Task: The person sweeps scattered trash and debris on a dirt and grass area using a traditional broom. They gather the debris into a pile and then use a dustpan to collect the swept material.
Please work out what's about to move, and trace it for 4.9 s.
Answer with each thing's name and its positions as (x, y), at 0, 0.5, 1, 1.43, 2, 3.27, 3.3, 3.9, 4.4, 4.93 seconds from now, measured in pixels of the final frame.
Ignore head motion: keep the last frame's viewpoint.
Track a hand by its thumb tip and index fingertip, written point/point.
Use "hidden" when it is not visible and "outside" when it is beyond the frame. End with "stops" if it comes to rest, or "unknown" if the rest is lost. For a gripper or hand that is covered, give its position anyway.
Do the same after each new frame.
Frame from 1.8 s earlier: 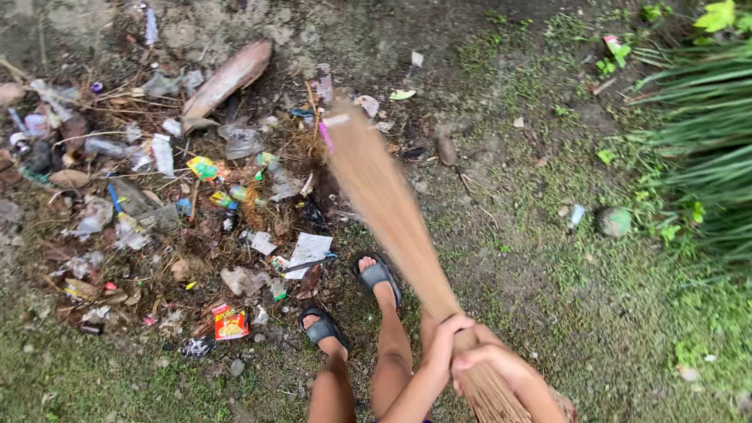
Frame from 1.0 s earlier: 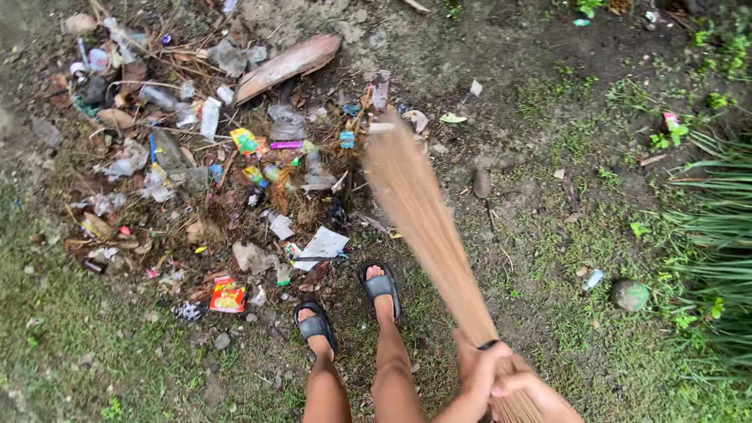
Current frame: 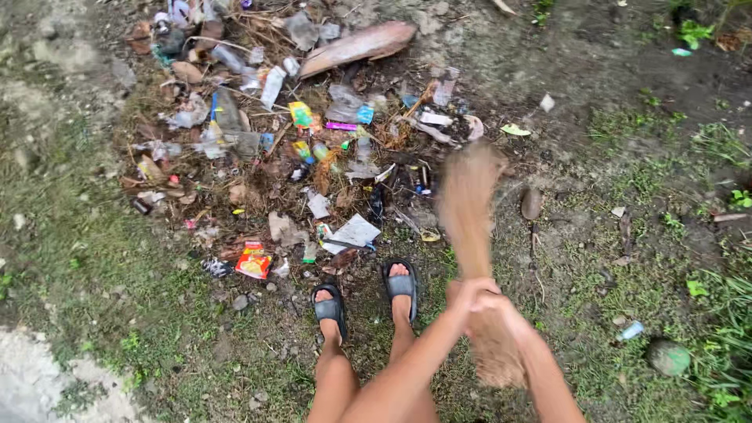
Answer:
brown stick broom: (476, 268) (519, 246) (479, 212) (546, 171) (563, 187) (500, 159) (506, 157) (424, 205) (341, 219) (156, 336)
pile of mixed trash and debris: (282, 141) (268, 128) (267, 124) (268, 138) (266, 140) (250, 152) (249, 152) (227, 156) (202, 175) (127, 193)
left hand: (489, 292)/(481, 284) (576, 317)/(546, 292) (519, 224)/(498, 223) (570, 195)/(569, 203) (609, 229)/(596, 227) (553, 171)/(550, 177) (562, 173)/(558, 179) (461, 241)/(454, 235) (366, 258)/(369, 260) (189, 371)/(168, 347)
right hand: (476, 308)/(462, 311) (567, 349)/(554, 349) (520, 259)/(512, 248) (545, 207)/(537, 217) (591, 260)/(584, 262) (544, 205)/(534, 197) (549, 206)/(540, 199) (454, 256)/(451, 262) (351, 278)/(354, 283) outside/(177, 404)

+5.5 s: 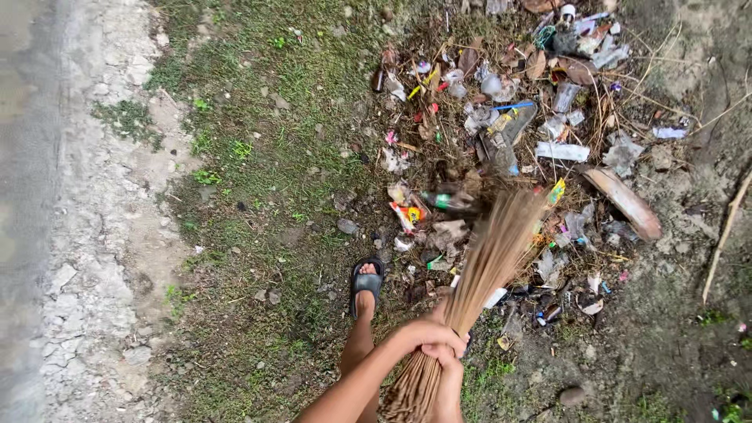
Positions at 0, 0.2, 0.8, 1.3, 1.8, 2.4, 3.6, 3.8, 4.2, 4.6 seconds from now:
brown stick broom: (468, 301) (446, 283) (418, 267) (357, 175) (427, 125) (382, 80) (445, 60) (469, 98) (511, 90) outside
pile of mixed trash and debris: (511, 159) (499, 145) (502, 154) (521, 138) (551, 50) (540, 26) (592, 69) (598, 68) (630, 42) outside
left hand: (454, 346)/(448, 296) (435, 340)/(425, 274) (413, 298)/(403, 257) (377, 204)/(370, 191) (406, 174)/(396, 130) (362, 107)/(355, 112) (431, 91)/(425, 101) (453, 122)/(447, 122) (505, 108)/(468, 100) outside
right hand: (428, 349)/(424, 340) (402, 353)/(398, 341) (392, 303)/(392, 294) (361, 204)/(349, 208) (371, 189)/(368, 187) (330, 110)/(331, 117) (431, 57)/(407, 59) (457, 92)/(431, 93) (506, 95)/(469, 86) outside

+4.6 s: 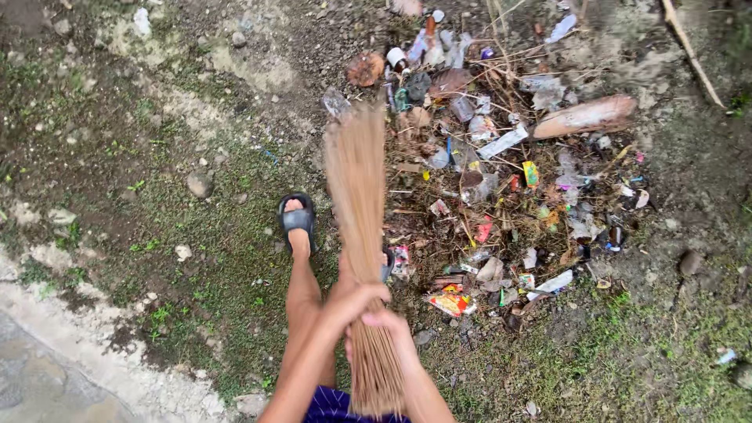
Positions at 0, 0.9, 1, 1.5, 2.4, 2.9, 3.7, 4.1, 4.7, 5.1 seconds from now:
brown stick broom: (367, 264) (260, 203) (262, 168) (337, 203) (338, 82) (437, 124) outside (406, 17) outside outside
pile of mixed trash and debris: (499, 174) (434, 117) (434, 122) (438, 94) (507, 78) (562, 88) (599, 6) (560, 42) (557, 50) (591, 0)
left hand: (388, 289)/(366, 247) (260, 240)/(260, 182) (281, 201)/(281, 185) (282, 248)/(321, 198) (339, 121)/(336, 119) (427, 149)/(417, 156) outside (394, 55)/(391, 69) (381, 14)/(384, 12) outside
right hand: (372, 316)/(355, 329) (236, 258)/(241, 253) (257, 210)/(250, 217) (261, 252)/(291, 242) (325, 100)/(306, 108) (412, 131)/(397, 131) outside outside outside outside

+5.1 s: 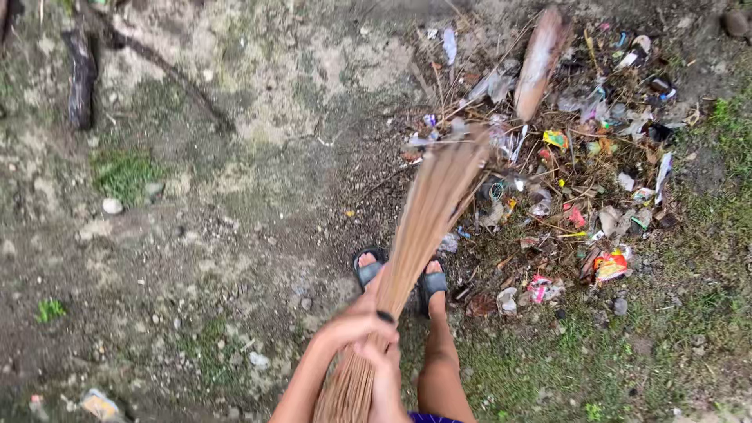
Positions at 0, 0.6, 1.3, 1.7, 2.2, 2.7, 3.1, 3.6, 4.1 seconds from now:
brown stick broom: (399, 280) (438, 251) (457, 202) (523, 198) (610, 174) (437, 58) (424, 37) outside (517, 44)
pile of mixed trash and debris: (546, 170) (563, 181) (595, 146) (622, 149) (660, 122) (668, 63) (597, 97) (648, 58) (672, 87)
left hand: (390, 330)/(384, 262) (440, 282)/(423, 233) (462, 234)/(438, 207) (526, 226)/(509, 193) (629, 210)/(570, 151) (449, 76)/(424, 58) (423, 72)/(420, 80) (421, 28)/(419, 17) (526, 57)/(524, 51)
right hand: (365, 341)/(370, 322) (436, 267)/(422, 269) (476, 251)/(465, 231) (517, 224)/(497, 228) (643, 206)/(598, 191) (428, 81)/(398, 89) (427, 39)/(408, 46) outside (519, 37)/(494, 42)

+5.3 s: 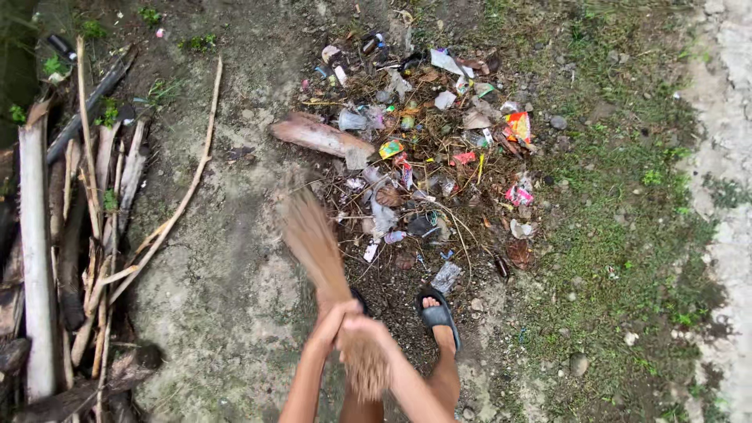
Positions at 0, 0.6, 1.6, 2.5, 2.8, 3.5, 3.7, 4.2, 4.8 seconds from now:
brown stick broom: (334, 294) (369, 304) outside outside outside outside outside outside outside
pile of mixed trash and debris: (429, 159) (432, 406) stops
left hand: (357, 304)/(356, 299) (382, 294)/(384, 288) outside outside outside outside outside outside outside
right hand: (355, 323)/(345, 332) (380, 321)/(378, 343) outside outside outside outside outside outside outside

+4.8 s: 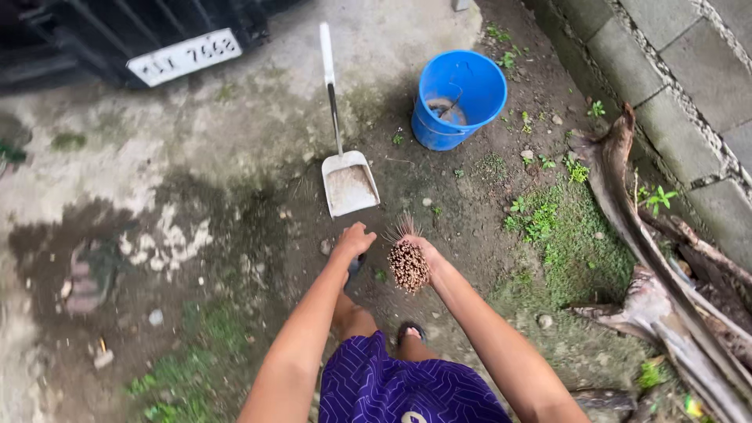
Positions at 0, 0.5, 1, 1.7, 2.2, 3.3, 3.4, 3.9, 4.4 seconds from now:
brown stick broom: (408, 258) (381, 185) (380, 171) (386, 176) (420, 221) outside outside outside outside
white long-handled dustpan: (349, 182) (349, 182) (353, 183) (351, 185) (381, 211) outside outside outside outside
left hand: (374, 234)/(362, 226) (330, 129)/(325, 119) (331, 66)/(336, 62) (338, 116)/(346, 108) (401, 168)/(403, 156) outside outside outside outside
right hand: (403, 239)/(401, 246) (375, 169)/(375, 175) (378, 157)/(375, 164) (386, 160)/(384, 166) (427, 208)/(422, 211) outside outside outside outside

